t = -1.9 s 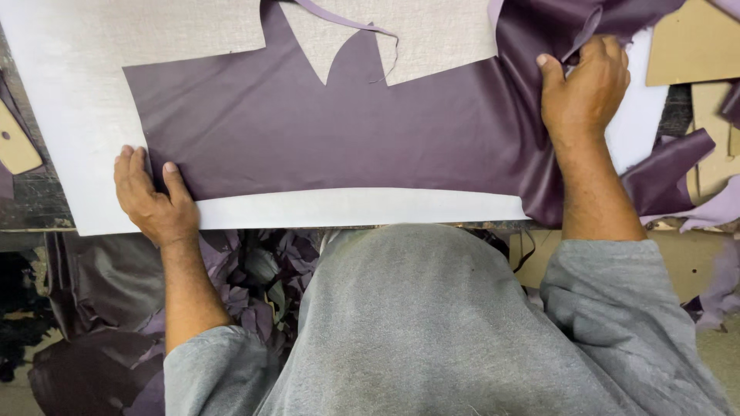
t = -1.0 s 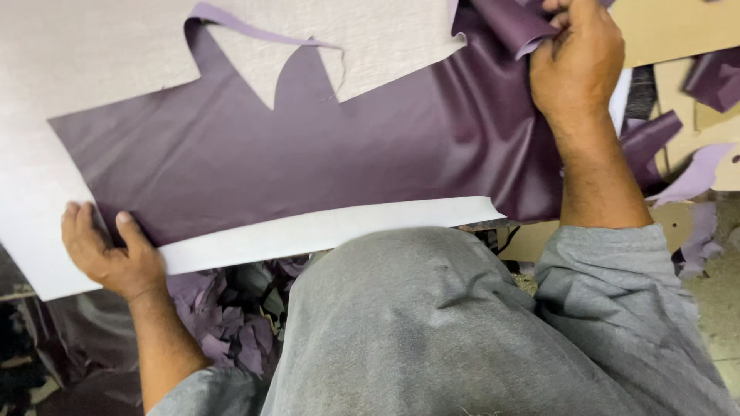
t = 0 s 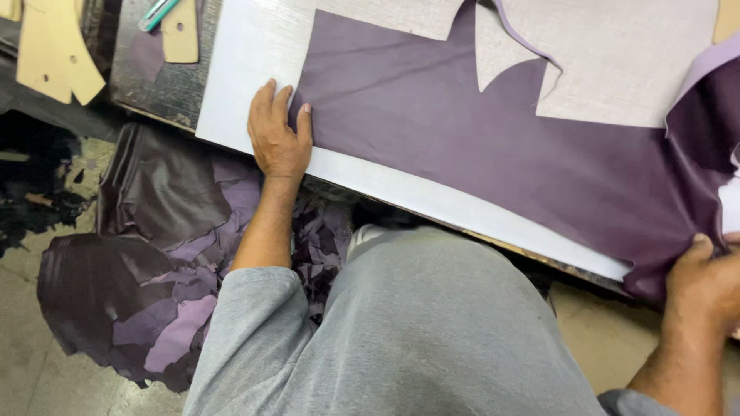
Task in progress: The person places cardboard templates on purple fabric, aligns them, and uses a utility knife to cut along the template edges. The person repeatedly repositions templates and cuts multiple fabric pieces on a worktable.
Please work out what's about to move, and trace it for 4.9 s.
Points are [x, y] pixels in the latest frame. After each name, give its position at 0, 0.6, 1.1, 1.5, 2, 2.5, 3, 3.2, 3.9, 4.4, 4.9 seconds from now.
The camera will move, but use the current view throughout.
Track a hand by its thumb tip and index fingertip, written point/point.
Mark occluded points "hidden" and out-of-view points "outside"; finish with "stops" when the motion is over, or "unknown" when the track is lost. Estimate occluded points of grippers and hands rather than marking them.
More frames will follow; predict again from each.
large purple leather sheet: [499, 160] [471, 160] [494, 165] stops
long cardboard template with hole and handwriting: hidden hidden hidden outside outside [516, 24] [503, 86] [449, 132] [400, 126] [398, 125] [571, 117]
left hand: [309, 100]/[289, 76] [279, 105]/[262, 74] [274, 99]/[265, 75] [274, 100]/[268, 80] [273, 104]/[269, 87] [274, 106]/[268, 89] [293, 135]/[296, 114] [334, 165]/[341, 146] [292, 118]/[285, 92] [312, 136]/[307, 106] [305, 143]/[295, 116]

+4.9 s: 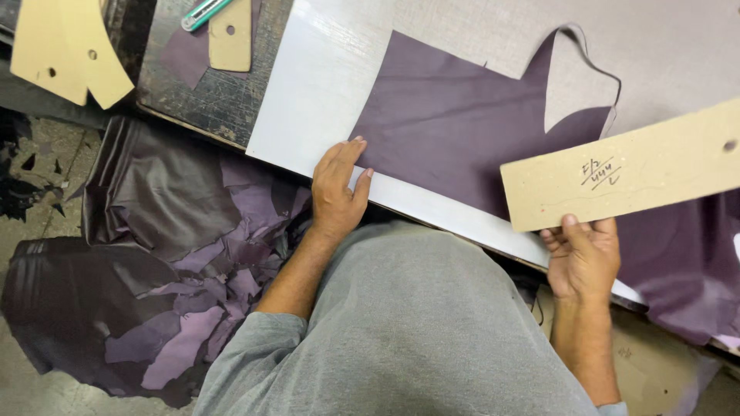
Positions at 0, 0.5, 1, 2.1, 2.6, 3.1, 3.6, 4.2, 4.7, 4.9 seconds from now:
long cardboard template with hole and handwriting: [634, 169] [561, 202] [511, 191] [468, 159] [480, 152] [474, 163] [465, 156] [477, 152] [491, 155] [476, 152]
left hand: [367, 171]/[361, 143] [348, 175]/[350, 157] [387, 191]/[393, 178] [365, 158]/[372, 138] [373, 159]/[387, 136] [397, 204]/[384, 169] [391, 213]/[380, 182] [405, 207]/[393, 182] [432, 231]/[425, 216] [397, 202]/[391, 186]
right hand: [571, 217]/[584, 200] [518, 227]/[510, 223] [537, 249]/[560, 235] [517, 241]/[527, 230] [526, 237]/[536, 224] [517, 245]/[537, 220] [511, 233]/[539, 200] [518, 223]/[544, 194] stops

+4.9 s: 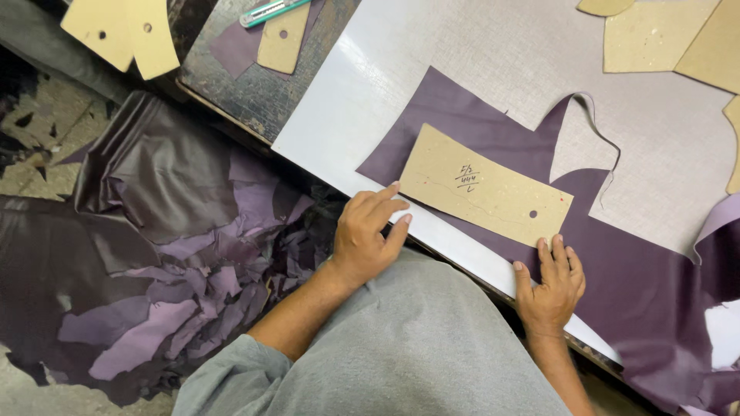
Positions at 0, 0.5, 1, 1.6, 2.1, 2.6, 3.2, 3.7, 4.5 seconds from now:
long cardboard template with hole and handwriting: [484, 187] [520, 215] [518, 215] [521, 211] [481, 197] [468, 194] [476, 192] [469, 194] [421, 161]
left hand: [408, 219]/[405, 203] [443, 235]/[449, 203] [422, 189]/[411, 140] [369, 163]/[373, 130] [386, 199]/[394, 189] [374, 192]/[382, 185] [386, 197]/[386, 184] [388, 200]/[391, 183] [389, 204]/[393, 184]
right hand: [514, 260]/[541, 238] [549, 260]/[584, 248] [543, 255]/[577, 245] [555, 245]/[598, 235] [517, 248]/[548, 235] [513, 256]/[528, 243] [512, 253]/[530, 240] [463, 293]/[487, 280] [353, 282]/[354, 266]

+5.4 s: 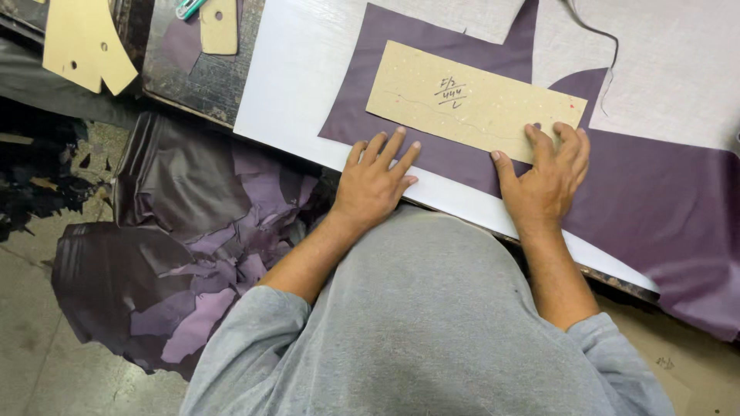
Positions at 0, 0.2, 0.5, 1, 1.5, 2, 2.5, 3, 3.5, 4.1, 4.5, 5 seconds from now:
long cardboard template with hole and handwriting: [472, 102] [473, 101] [473, 98] [459, 147] [447, 147] [446, 153] [446, 146] [439, 142] [451, 142] [455, 139] [454, 136] [468, 130]
left hand: [414, 175]/[416, 140] [419, 188]/[416, 149] [406, 182]/[401, 156] [365, 164]/[362, 142] [348, 147]/[351, 138] [346, 151]/[349, 146] [344, 151]/[346, 142] [342, 148]/[346, 140] [348, 145]/[352, 134] [354, 163]/[353, 145] [355, 164]/[353, 147] [405, 197]/[400, 176]
right hand: [492, 157]/[527, 131] [495, 157]/[529, 130] [498, 156]/[532, 127] [489, 203]/[519, 173] [480, 205]/[507, 182] [478, 206]/[511, 186] [474, 198]/[507, 176] [467, 196]/[500, 174] [501, 210]/[537, 180] [522, 211]/[546, 183] [519, 215]/[530, 192] [526, 204]/[536, 185]

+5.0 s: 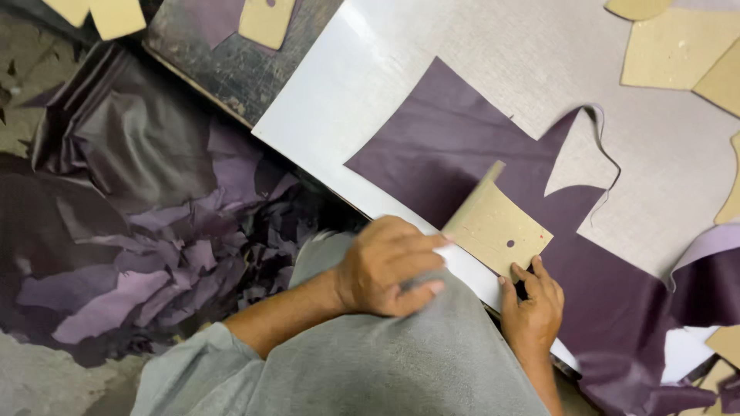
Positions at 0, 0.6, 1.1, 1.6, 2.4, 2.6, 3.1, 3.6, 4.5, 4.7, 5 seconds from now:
long cardboard template with hole and handwriting: [486, 213] [502, 216] [552, 248] [617, 363] [619, 385] [609, 388] [578, 314] [477, 217] [452, 215] [455, 215] [443, 210]
left hand: [431, 276]/[433, 256] [446, 300]/[454, 279] [512, 357]/[531, 364] outside [456, 245]/[460, 193] [409, 192]/[402, 141] [459, 307]/[460, 280] [391, 197]/[390, 172] [362, 191]/[360, 187] stops
right hand: [504, 281]/[516, 267] [509, 277]/[521, 267] [512, 271]/[525, 265] [542, 309]/[550, 298] outside/[665, 399] outside/[659, 404] [548, 331]/[565, 316] [488, 297]/[507, 285] [493, 290]/[498, 287] [490, 286]/[496, 283] [487, 286]/[491, 282]

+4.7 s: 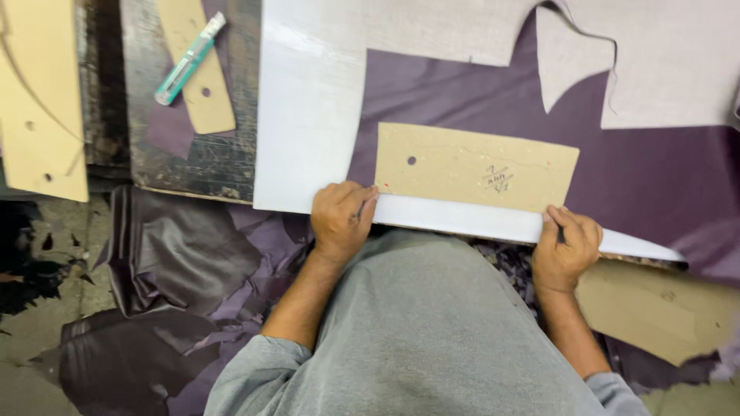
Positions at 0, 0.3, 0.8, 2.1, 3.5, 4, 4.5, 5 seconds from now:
teal utility knife: [190, 59] [190, 59] [190, 59] [376, 43] [556, 72] [473, 118] [293, 118] [364, 156]
left hand: [374, 196]/[372, 193] [373, 195]/[372, 192] [374, 193]/[372, 190] [407, 48]/[412, 38] [568, 143]/[567, 146] [555, 149]/[557, 143] [362, 121]/[375, 118] [368, 162]/[365, 138]
right hand: [547, 213]/[551, 209] [544, 214]/[546, 210] [471, 210]/[483, 184] [468, 208]/[481, 182] [472, 205]/[487, 181] [466, 206]/[478, 185] [464, 206]/[479, 184] [428, 193]/[424, 158]

